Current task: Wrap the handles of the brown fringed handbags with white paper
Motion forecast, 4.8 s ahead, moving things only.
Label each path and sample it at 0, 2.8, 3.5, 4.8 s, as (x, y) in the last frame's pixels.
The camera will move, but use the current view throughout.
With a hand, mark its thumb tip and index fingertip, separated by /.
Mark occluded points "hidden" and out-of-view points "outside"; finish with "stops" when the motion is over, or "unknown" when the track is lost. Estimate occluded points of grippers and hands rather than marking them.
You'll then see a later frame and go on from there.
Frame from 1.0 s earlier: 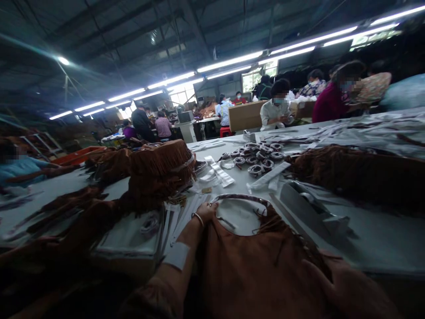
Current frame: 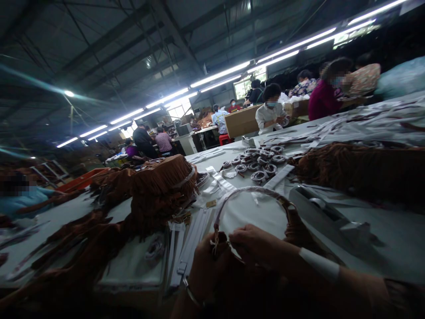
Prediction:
brown fringed handbag: (256, 288) (260, 263) (253, 281) (261, 280)
left hand: (230, 247)/(227, 244) (248, 215)/(240, 212) (241, 219)/(232, 219) (239, 216)/(236, 217)

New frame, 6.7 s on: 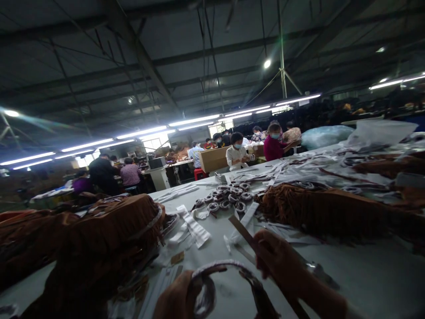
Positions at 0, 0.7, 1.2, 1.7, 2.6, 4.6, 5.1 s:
brown fringed handbag: hidden outside (269, 318) outside (262, 318) outside outside
coiled strap wrapped in white paper: hidden (205, 283) (206, 276) hidden hidden (220, 308) (223, 318)
flat brown and white strip: (256, 246) (218, 304) (195, 274) (201, 268) (201, 266) (211, 261) (210, 259)
right hand: (249, 248)/(252, 255) (211, 308)/(215, 317) (204, 291)/(197, 288) (203, 281)/(200, 292) (194, 312)/(194, 288) (215, 293)/(205, 278) (226, 304)/(226, 303)

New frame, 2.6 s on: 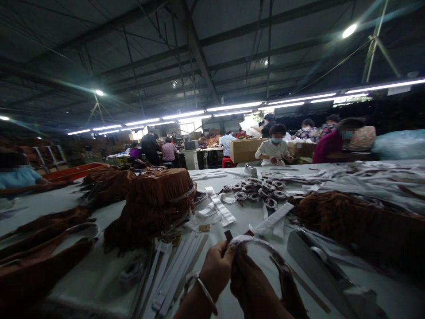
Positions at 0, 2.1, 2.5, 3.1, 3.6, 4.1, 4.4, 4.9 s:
brown fringed handbag: (292, 300) outside outside outside outside outside outside outside
coiled strap wrapped in white paper: hidden (251, 274) (251, 282) hidden hidden hidden hidden hidden
flat brown and white strip: (230, 238) (240, 237) (238, 235) (255, 242) (260, 245) (282, 234) (277, 252) hidden
left hand: (236, 245)/(241, 251) (252, 266)/(258, 280) (254, 266)/(257, 280) (260, 281)/(258, 289) (256, 279)/(253, 298) (254, 277)/(248, 294) (251, 277)/(246, 293) unknown
right hand: (228, 267)/(225, 251) (246, 261)/(238, 247) (254, 274)/(253, 274) (251, 268)/(253, 278) (252, 268)/(253, 277) (257, 233)/(266, 252) (267, 246)/(263, 241) (248, 269)/(257, 282)

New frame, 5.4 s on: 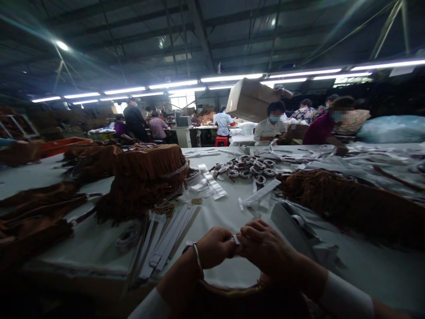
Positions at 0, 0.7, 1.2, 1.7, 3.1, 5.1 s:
brown fringed handbag: (252, 302) (282, 289) (289, 287) (254, 306) (272, 253) hidden
piece of clear tape: hidden hidden (335, 247) (260, 238) (240, 232) hidden
left hand: (241, 245)/(233, 254) (245, 236)/(238, 245) (248, 236)/(239, 245) (245, 236)/(242, 245) (240, 235)/(242, 253) outside
right hand: (242, 248)/(237, 245) (316, 216)/(316, 225) (338, 249)/(339, 256) (256, 241)/(260, 257) (239, 241)/(239, 254) unknown

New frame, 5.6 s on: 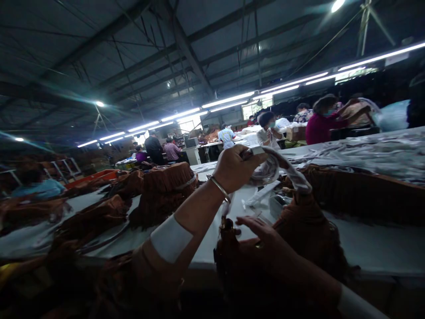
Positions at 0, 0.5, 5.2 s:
brown fringed handbag: (286, 261) (222, 262) hidden
coiled strap wrapped in white paper: (264, 167) (257, 217) hidden
left hand: (268, 156)/(256, 162) (204, 227)/(211, 201) (223, 197)/(224, 191)
right hand: (243, 244)/(238, 224) (216, 228)/(220, 237) (238, 168)/(239, 167)

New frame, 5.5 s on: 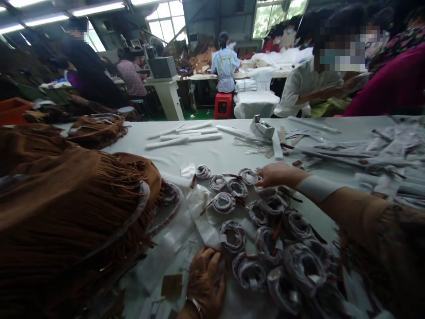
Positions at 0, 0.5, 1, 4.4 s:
bunch of white-wrapped coiled straps: (262, 222) (243, 226) outside hidden
left hand: (218, 275)/(220, 255) (220, 282)/(220, 258) (220, 286)/(221, 274) unknown
right hand: (251, 184)/(254, 176) (200, 198)/(200, 191) outside/(237, 314) unknown

